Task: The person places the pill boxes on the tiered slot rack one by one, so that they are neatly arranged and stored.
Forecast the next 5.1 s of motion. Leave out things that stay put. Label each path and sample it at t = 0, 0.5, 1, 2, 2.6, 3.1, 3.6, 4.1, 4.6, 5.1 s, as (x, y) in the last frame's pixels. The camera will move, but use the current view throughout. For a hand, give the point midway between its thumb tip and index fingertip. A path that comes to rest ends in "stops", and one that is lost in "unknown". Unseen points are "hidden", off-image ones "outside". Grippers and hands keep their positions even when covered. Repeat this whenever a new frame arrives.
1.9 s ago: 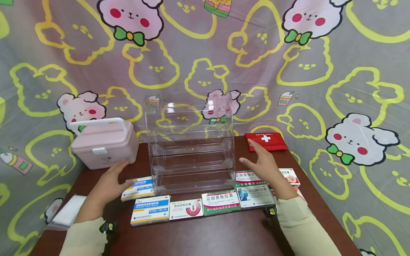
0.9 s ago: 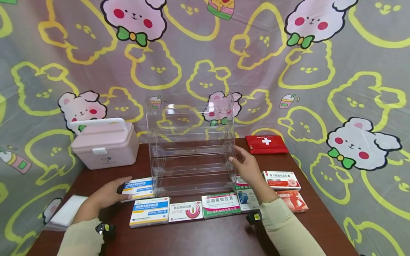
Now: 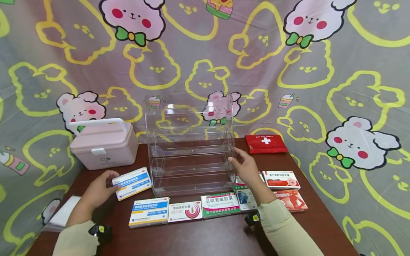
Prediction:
blue and white pill box with yellow stripe: (132, 183) (121, 165) (130, 136) (187, 92) (199, 95) (209, 97) stops
left hand: (117, 182) (102, 167) (109, 137) (169, 87) (184, 88) (193, 89) (193, 89) (168, 124) (142, 197) (140, 210)

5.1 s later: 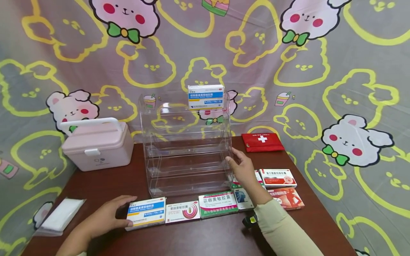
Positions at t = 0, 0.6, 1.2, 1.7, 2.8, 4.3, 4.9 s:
blue and white pill box with yellow stripe: (145, 213) (144, 214) (141, 216) (142, 174) (161, 82) (163, 100) (162, 99)
left hand: (136, 212) (132, 215) (126, 211) (120, 173) (142, 85) (145, 90) (132, 114)

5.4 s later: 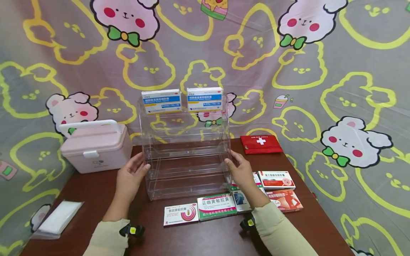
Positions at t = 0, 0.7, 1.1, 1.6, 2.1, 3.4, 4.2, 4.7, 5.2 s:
white pill box with red band: (277, 180) (277, 180) (277, 180) (277, 180) (276, 180) (276, 169) (262, 137) (214, 117) (182, 117)
right hand: (226, 155) (226, 154) (227, 155) (259, 161) (282, 177) (288, 170) (277, 140) (230, 118) (197, 114)

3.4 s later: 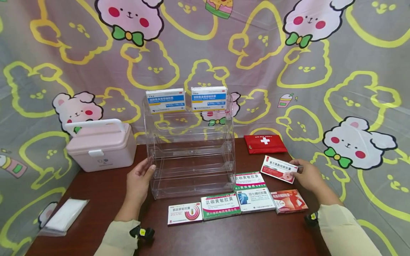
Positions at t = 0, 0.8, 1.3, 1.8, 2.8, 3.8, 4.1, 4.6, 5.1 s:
white pill box with red band: (279, 169) (266, 137) (218, 118) (186, 117) (168, 121) stops
right hand: (291, 169) (281, 140) (234, 119) (201, 114) (182, 115) (213, 134) (251, 161) (298, 178) (296, 195)

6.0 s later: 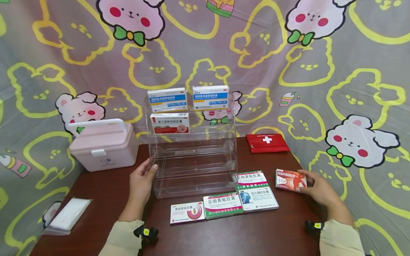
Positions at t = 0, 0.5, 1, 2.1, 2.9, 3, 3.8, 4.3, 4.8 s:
red-orange pill box: (291, 181) (289, 177) (270, 143) (207, 113) (207, 120) stops
right hand: (298, 180) (301, 174) (285, 143) (219, 108) (218, 114) (218, 114) (231, 124) (260, 169) (260, 179)

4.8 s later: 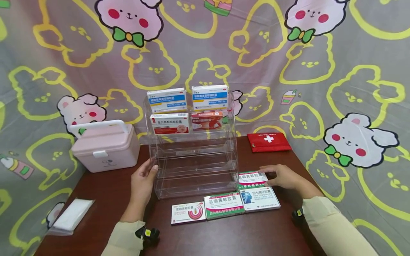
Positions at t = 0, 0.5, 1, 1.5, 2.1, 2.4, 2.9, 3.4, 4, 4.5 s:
green, white and pink pill box: (253, 179) (254, 176) (258, 167) (264, 159) (243, 136) (213, 137) (186, 141) (178, 142) (172, 146) (172, 147)
right hand: (261, 179) (263, 175) (269, 168) (276, 159) (259, 138) (229, 134) (201, 137) (191, 137) (185, 141) (191, 141)

